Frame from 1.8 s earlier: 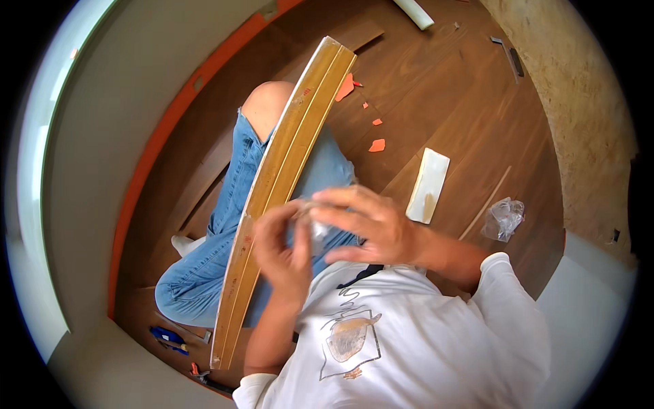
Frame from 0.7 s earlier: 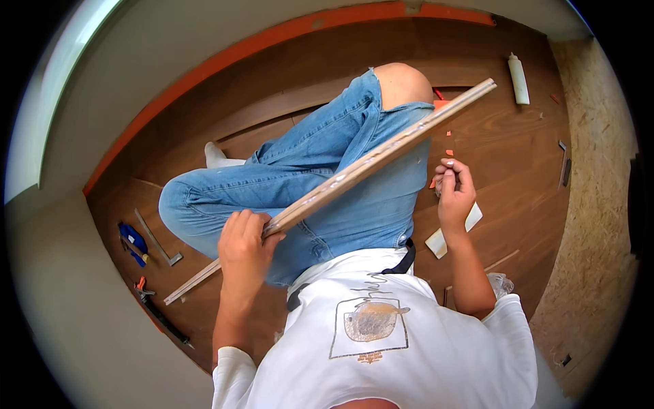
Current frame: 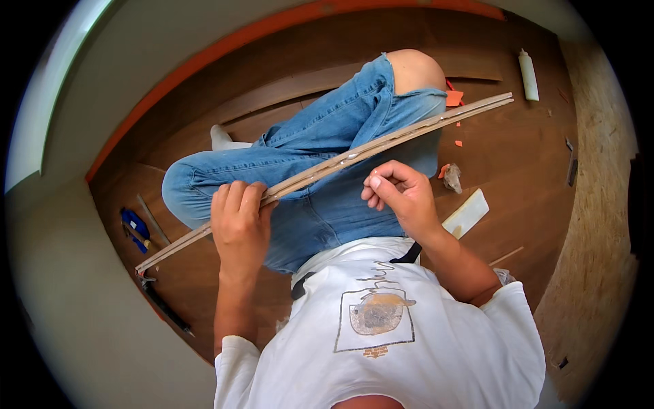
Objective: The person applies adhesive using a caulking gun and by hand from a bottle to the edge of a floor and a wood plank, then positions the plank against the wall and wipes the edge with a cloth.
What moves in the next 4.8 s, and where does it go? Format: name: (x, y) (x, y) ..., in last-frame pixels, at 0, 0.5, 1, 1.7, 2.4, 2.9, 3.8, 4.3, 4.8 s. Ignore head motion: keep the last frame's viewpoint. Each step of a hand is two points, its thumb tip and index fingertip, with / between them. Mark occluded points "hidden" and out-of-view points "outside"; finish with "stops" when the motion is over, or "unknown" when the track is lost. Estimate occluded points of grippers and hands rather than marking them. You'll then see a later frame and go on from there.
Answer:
long wood floor plank with tan grooved underside: (319, 172) (270, 175) (248, 180) (250, 158) (347, 207) stops
black caulking gun with orange handle: (163, 306) (163, 306) (163, 306) (163, 306) (163, 306) (163, 306) (161, 305) (138, 333) (72, 197)
left hand: (270, 203)/(262, 191) (267, 180)/(257, 162) (190, 210)/(167, 206) (201, 268)/(197, 273) (206, 287)/(203, 292) (203, 284)/(201, 289) (203, 284)/(200, 289) (204, 285)/(201, 289) (191, 286)/(197, 286)
right hand: (373, 179)/(365, 179) (374, 189)/(371, 182) (344, 162)/(336, 156) (270, 197)/(209, 165) (217, 222)/(193, 201) (143, 252)/(143, 246) (148, 275)/(152, 277) (133, 297)/(134, 300) (83, 309)/(79, 229)

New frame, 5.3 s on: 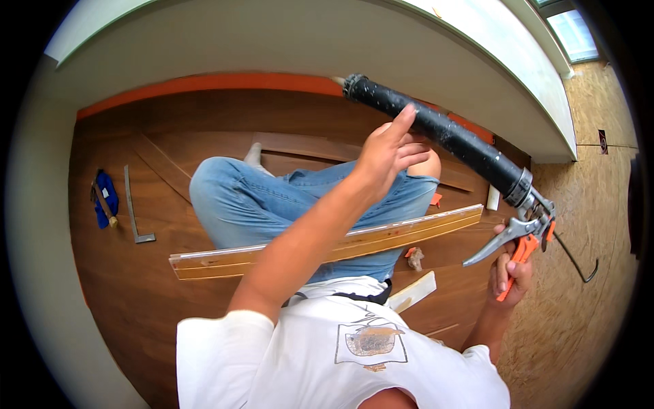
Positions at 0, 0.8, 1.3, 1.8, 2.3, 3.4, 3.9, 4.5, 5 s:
black caulking gun with orange handle: (465, 146) (458, 147) (455, 147) (452, 151) (484, 174) (481, 172) (481, 175) (508, 181) (512, 183)
left hand: (406, 111)/(418, 125) (429, 116)/(434, 125) (426, 118)/(430, 126) (425, 122)/(430, 130) (454, 169)/(448, 163) (430, 177)/(430, 172) (429, 177)/(429, 171) (428, 173)/(427, 171) (425, 171)/(422, 170)
right hand: (513, 263)/(512, 224) (491, 205)/(481, 198) (485, 203)/(476, 202) (478, 211)/(472, 203) (494, 236)/(494, 222) (488, 223)/(485, 219) (488, 226)/(484, 222) (504, 223)/(505, 216) (511, 218)/(509, 215)

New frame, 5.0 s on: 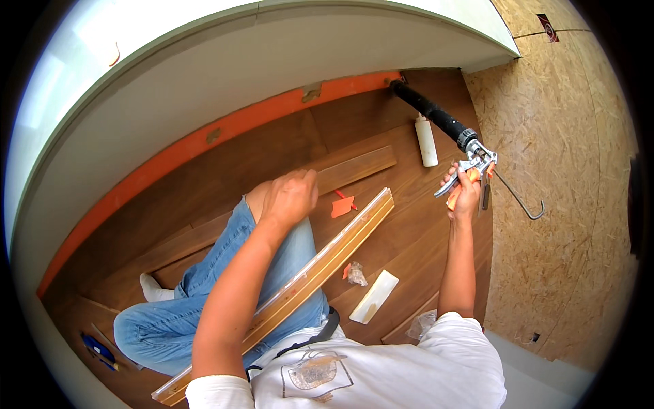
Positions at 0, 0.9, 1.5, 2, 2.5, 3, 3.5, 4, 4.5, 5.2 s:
long wood floor plank with tan grooved underside: (287, 301) (287, 301) (287, 301) (287, 301) (302, 291) (312, 280) (321, 291) (324, 296) (304, 291) (273, 273)
black caulking gun with orange handle: (445, 122) (377, 163) (165, 259) hidden hidden (107, 367) (114, 314) (114, 301) (116, 325) (104, 323)
left hand: (312, 183)/(308, 185) (331, 176)/(326, 164) (115, 270)/(131, 255) unknown
right hand: (460, 168)/(457, 164) (463, 260)/(448, 233) (360, 272)/(286, 284) outside (271, 403)/(250, 404) (311, 356)/(281, 347) (326, 347)/(297, 336) (328, 350)/(299, 338) (332, 344)/(303, 335) (320, 336)/(313, 329)

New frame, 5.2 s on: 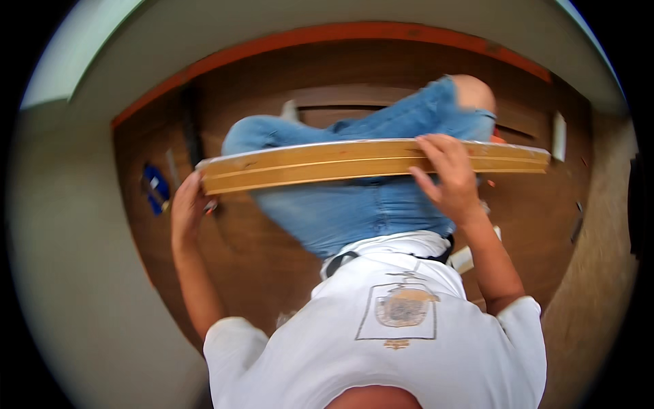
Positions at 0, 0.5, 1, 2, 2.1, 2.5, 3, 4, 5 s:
long wood floor plank with tan grooved underside: (376, 160) (370, 153) (375, 156) (402, 165) (405, 162) (401, 162) (400, 161) (508, 68) (468, 36)
small crumpled glue-stained plastic wad: (469, 215) (469, 215) (469, 215) (492, 220) (519, 211) (504, 190) stops
left hand: (195, 174)/(211, 173) (201, 166)/(216, 164) (225, 157)/(239, 161) (201, 163)/(211, 160) (202, 163)/(212, 161) (202, 166)/(208, 161) (197, 164)/(202, 160) (215, 41)/(220, 32) (312, 20)/(309, 18)
right hand: (410, 169)/(413, 141) (248, 163)/(252, 153) (307, 133)/(313, 134) (492, 219)/(493, 219) (511, 213)/(511, 218) (509, 211)/(510, 219) (556, 163)/(546, 169) (582, 138)/(578, 137) (528, 69)/(520, 75)

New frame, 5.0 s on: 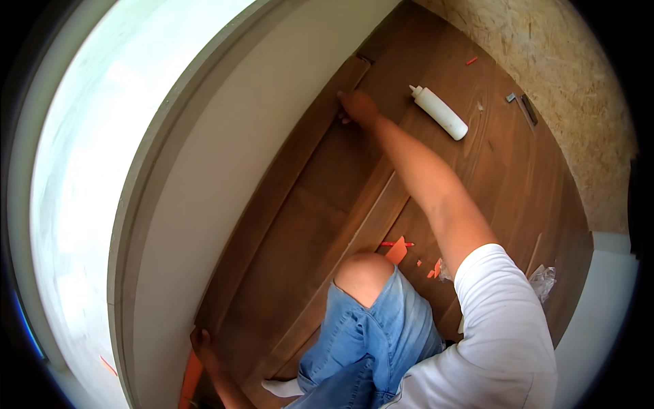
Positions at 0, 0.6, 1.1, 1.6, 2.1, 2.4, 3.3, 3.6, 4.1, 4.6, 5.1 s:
long wood floor plank with tan grooved underside: (270, 196) (264, 196) (266, 197) (269, 197) (256, 219) (252, 224) (242, 261) stops
left hand: (205, 333)/(199, 327) (198, 334)/(195, 331) (209, 331)/(204, 329) (216, 319)/(208, 318) (225, 308)/(215, 312) (227, 308)/(216, 312) (248, 339)/(246, 338) (256, 345)/(253, 346) (266, 295)/(233, 294) (237, 299)/(220, 291) (222, 312)/(217, 310)
right hand: (338, 94)/(339, 109) (340, 85)/(338, 98) (341, 89)/(347, 108) (345, 97)/(357, 102) (333, 105)/(344, 99) (304, 163)/(299, 143) (311, 157)/(305, 135) (304, 152)/(305, 140) (352, 277)/(340, 264) (343, 265)/(333, 252) (352, 244)/(343, 231)

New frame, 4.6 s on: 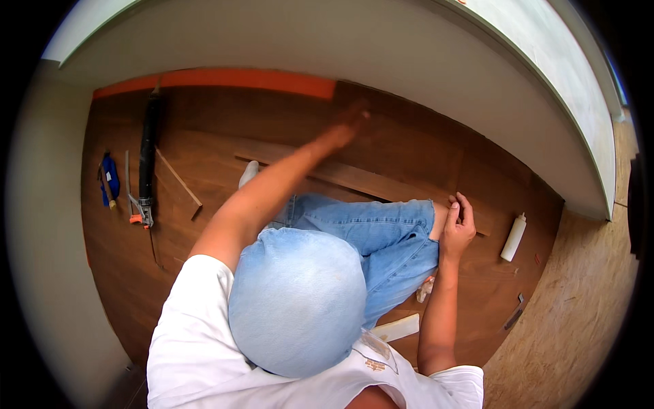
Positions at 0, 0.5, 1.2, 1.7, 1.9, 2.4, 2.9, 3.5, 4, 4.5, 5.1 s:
long wood floor plank with tan grooved underside: (434, 121) (434, 121) (434, 121) (434, 121) (434, 121) (434, 121) (434, 121) (452, 120) (453, 119) (459, 121) (467, 124)
left hand: (363, 118)/(353, 100) (312, 104)/(305, 98) unknown
right hand: (456, 203)/(458, 193) (466, 205)/(466, 197) (473, 229)/(477, 220) (376, 340)/(381, 342) (359, 346)/(363, 351) (367, 345)/(369, 349) (463, 239)/(475, 234) (465, 130)/(469, 122) (469, 131)/(470, 125) (483, 138)/(487, 132) (506, 148)/(509, 145)

